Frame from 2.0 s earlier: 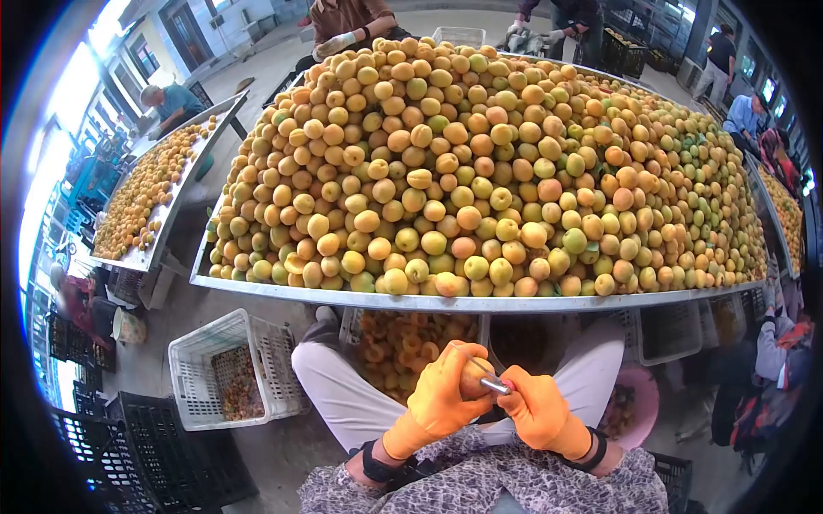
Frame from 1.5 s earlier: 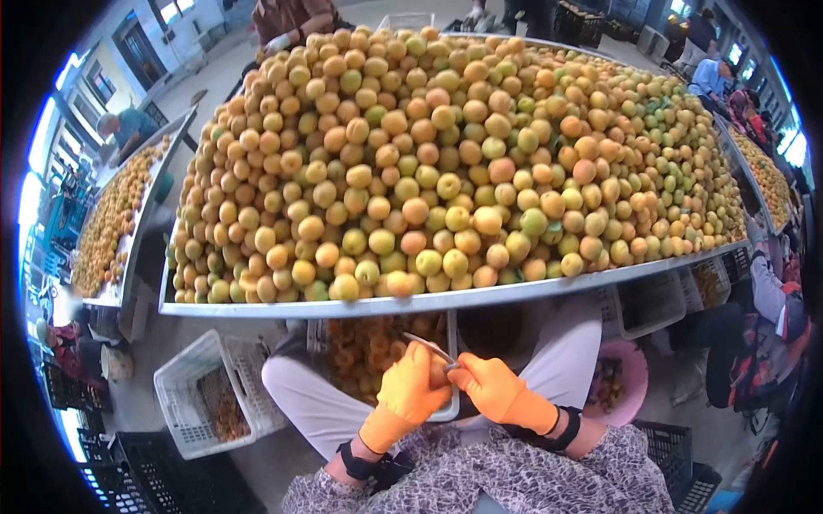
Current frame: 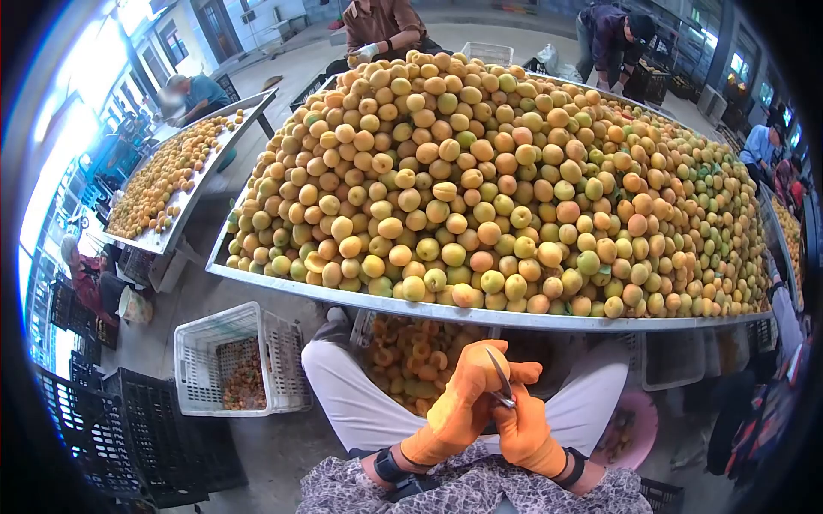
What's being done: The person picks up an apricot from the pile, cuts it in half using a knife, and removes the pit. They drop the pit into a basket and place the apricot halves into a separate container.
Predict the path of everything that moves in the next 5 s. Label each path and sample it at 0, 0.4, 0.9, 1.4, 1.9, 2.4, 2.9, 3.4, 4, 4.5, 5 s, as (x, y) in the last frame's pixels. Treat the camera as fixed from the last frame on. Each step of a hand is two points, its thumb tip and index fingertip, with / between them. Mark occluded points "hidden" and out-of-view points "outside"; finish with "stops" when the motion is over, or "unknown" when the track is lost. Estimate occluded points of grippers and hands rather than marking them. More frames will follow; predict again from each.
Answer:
curved knife with red handle: (503, 388) (517, 400) (521, 421) (528, 418) (528, 417) (570, 374) (494, 380) (538, 330) (526, 346) (503, 369) (526, 365)
orange apricot: (490, 375) (499, 388) (497, 406) (502, 401) (505, 405) (442, 353) (482, 384) (489, 372) (491, 383) (476, 394) (490, 391)
left hand: (473, 372)/(503, 344) (510, 417)/(511, 353) (513, 450)/(517, 376) (504, 431)/(527, 379) (521, 438)/(523, 375) (464, 380)/(465, 338) (474, 359)/(500, 356) (438, 346)/(476, 356) (412, 350)/(450, 365) (455, 376)/(465, 378) (461, 379)/(476, 381)
right hand: (493, 406)/(491, 393) (504, 414)/(499, 391) (502, 427)/(501, 411) (507, 420)/(503, 405) (503, 421)/(504, 402) (525, 398)/(539, 390) (478, 410)/(479, 357) (536, 362)/(500, 343) (473, 413)/(492, 356) (457, 409)/(471, 368) (474, 405)/(493, 364)

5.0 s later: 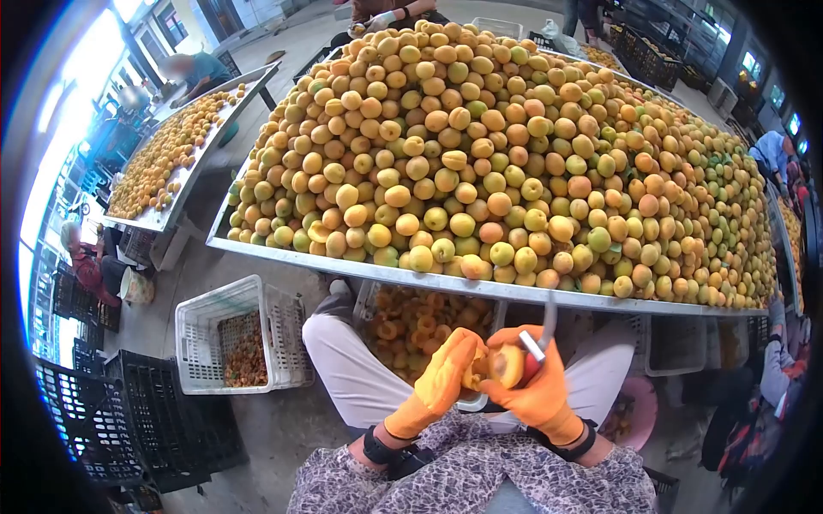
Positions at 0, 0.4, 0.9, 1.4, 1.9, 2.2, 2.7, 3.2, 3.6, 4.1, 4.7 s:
curved knife with red handle: (540, 341) (597, 329) (587, 330) (560, 343) (551, 329) (535, 319) (562, 318) (631, 332) (658, 343) (597, 316) (529, 348)
orange apricot: (502, 368) (581, 341) (556, 364) (538, 374) (526, 365) (514, 352) hidden hidden hidden hidden hidden
yellow apricot: hidden hidden hidden hidden hidden hidden hidden hidden hidden (563, 289) (479, 311)
left hand: (471, 354)/(486, 356) (487, 337)/(489, 343) (513, 370)/(521, 355) (524, 391)/(537, 367) (485, 349)/(499, 336) (480, 356)/(499, 367) (404, 319)/(406, 314) (507, 257)/(513, 244) (561, 237)/(571, 214) (571, 300)/(567, 268) (467, 326)/(500, 288)
right hand: (485, 382)/(507, 338) (561, 350)/(583, 320) (542, 404)/(544, 346) (516, 412)/(519, 358) (548, 372)/(500, 347) (551, 346)/(492, 335) (537, 337)/(535, 332) (611, 335)/(602, 330) (639, 344)/(633, 337) (606, 337)/(589, 346) (536, 373)/(522, 378)

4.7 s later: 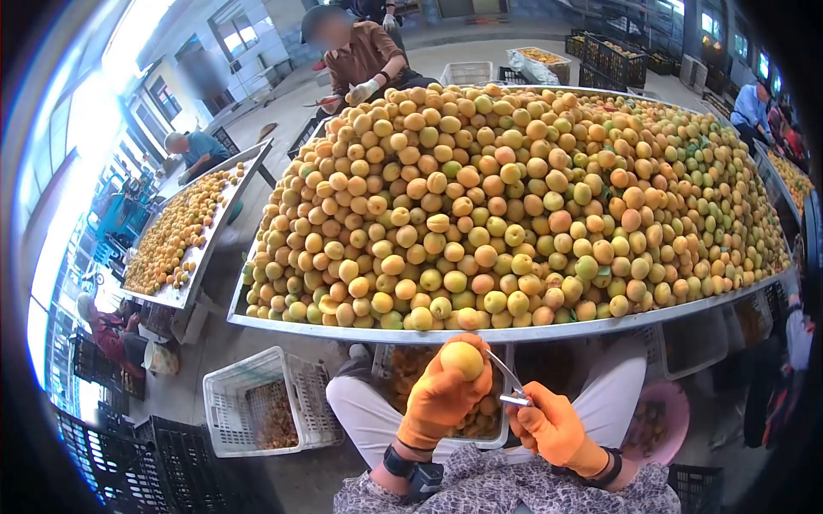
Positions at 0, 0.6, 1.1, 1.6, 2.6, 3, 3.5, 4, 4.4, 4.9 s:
curved knife with red handle: (513, 385) (491, 382) (499, 368) (506, 355) (505, 377) (506, 390) (518, 414) (528, 423) (534, 425) (522, 408)
yellow apricot: (462, 361) (472, 385) (481, 380) (491, 374) (486, 366) (490, 384) (497, 406) (499, 420) (500, 410) (491, 395)
left hand: (450, 375)/(480, 338) (488, 410)/(490, 365) (495, 394)/(490, 362) (499, 391)/(500, 357) (468, 374)/(500, 343) (488, 397)/(508, 358) (502, 437)/(515, 377) (494, 445)/(521, 393) (510, 435)/(524, 387) (508, 418)/(497, 377)
right hand: (520, 406)/(513, 412) (495, 411)/(495, 400) (501, 388)/(500, 388) (507, 379)/(505, 381) (500, 401)/(499, 395) (497, 409)/(496, 379) (496, 426)/(495, 411) (505, 426)/(501, 404) (507, 423)/(510, 408) (508, 422)/(519, 410)

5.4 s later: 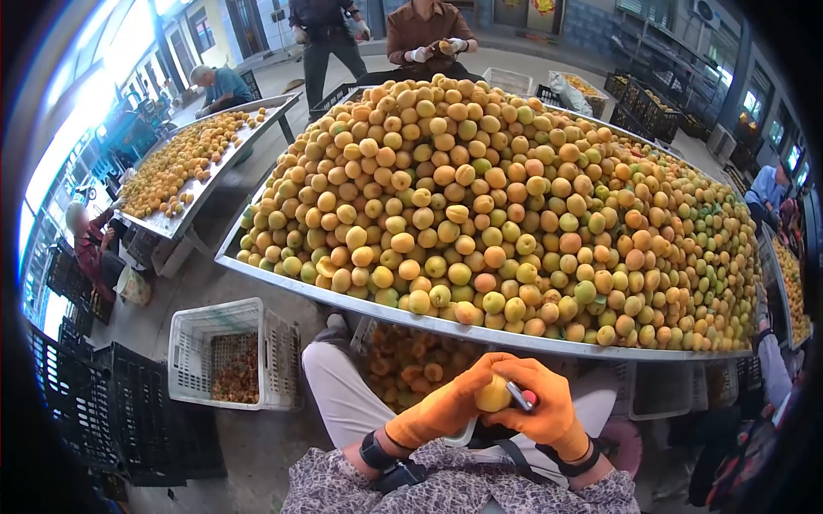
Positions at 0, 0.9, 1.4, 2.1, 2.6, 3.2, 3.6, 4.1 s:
curved knife with red handle: (518, 396) (517, 349) (505, 352) (512, 368) (504, 366) (519, 365) (515, 366) (487, 421)
yellow apricot: (491, 392) (483, 376) (479, 387) (477, 406) (474, 405) (474, 404) (466, 414) (460, 416)
left hand: (489, 373)/(518, 361) (483, 380)/(474, 349) (414, 355)/(419, 343) (487, 437)/(486, 377) (489, 431)/(487, 379) (471, 435)/(478, 370) (469, 434)/(483, 389) (462, 431)/(476, 400)
right hand: (492, 422)/(497, 370) (493, 377)/(479, 367) (483, 399)/(464, 369) (477, 418)/(463, 390) (478, 409)/(461, 387) (480, 400)/(475, 392) (473, 407)/(479, 390) (454, 446)/(466, 388)

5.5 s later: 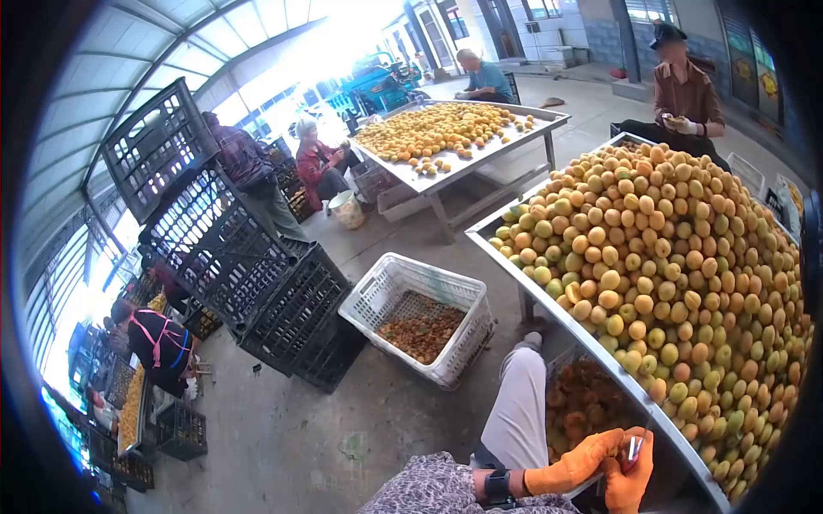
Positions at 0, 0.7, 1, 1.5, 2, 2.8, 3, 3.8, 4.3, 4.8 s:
curved knife with red handle: (635, 446) (636, 460) (691, 482) (683, 493) (685, 493) (645, 463) (644, 470) (660, 469) (654, 464) (665, 458)
yellow apricot: hidden (606, 440) (591, 412) hidden hidden hidden hidden hidden hidden hidden
orange-yellow apricot: (657, 337) (657, 337) (657, 337) (657, 337) (723, 347) (687, 428) (684, 441) (676, 453) (663, 460) (682, 446)
left hand: (618, 436)/(637, 442) (608, 414)/(614, 447) (595, 396)/(597, 402) (677, 353)/(687, 346) (699, 359)/(710, 338) (656, 433)/(670, 420) (647, 474)/(671, 436) (638, 488)/(670, 452) (631, 490)/(661, 462) (655, 464)/(663, 451)
right hand: (614, 452)/(625, 435) (616, 457)/(631, 449) (682, 482)/(694, 469) (669, 495)/(677, 488) (667, 493)/(673, 485) (639, 482)/(631, 482) (638, 487)/(631, 486) (653, 486)/(646, 483) (648, 479)/(643, 483) (654, 476)/(644, 482)

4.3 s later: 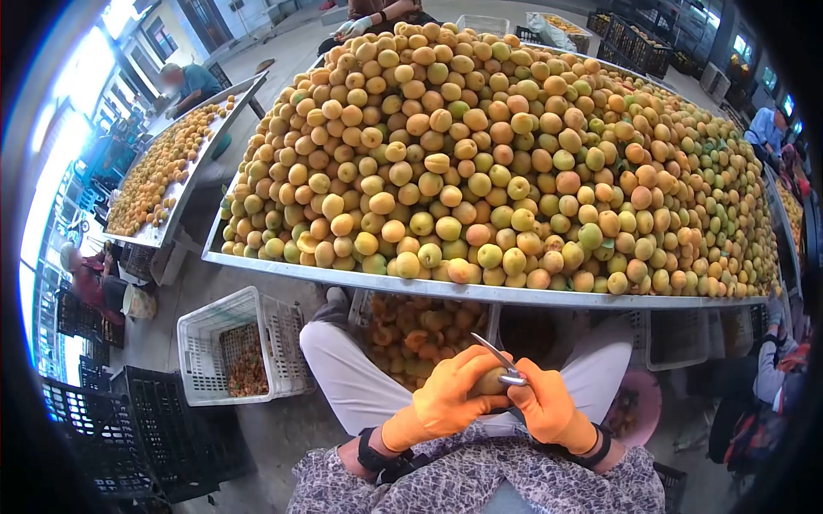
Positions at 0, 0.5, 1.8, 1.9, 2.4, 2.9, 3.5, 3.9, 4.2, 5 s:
curved knife with red handle: (504, 365) (514, 350) (519, 425) (519, 419) (521, 397) (495, 394) (482, 367) (481, 376) (483, 385) (493, 388)
orange-yellow apricot: (490, 382) (491, 360) (488, 413) (486, 405) (472, 376) (457, 370) (461, 351) (462, 362) (462, 378) (460, 378)
left hand: (504, 402)/(510, 358) (498, 373)/(505, 342) (497, 451)/(497, 376) (499, 450)/(504, 379) (490, 398)/(484, 353) (462, 400)/(467, 344) (449, 362)/(478, 326) (448, 381)/(474, 334) (456, 398)/(475, 348) (462, 403)/(471, 349)
right hand: (507, 388)/(511, 387) (514, 380)/(513, 383) (496, 422)/(496, 402) (502, 424)/(500, 407) (512, 409)/(507, 398) (496, 409)/(498, 400) (481, 392)/(488, 388) (476, 396)/(484, 387) (474, 403)/(483, 392) (482, 400)/(492, 388)

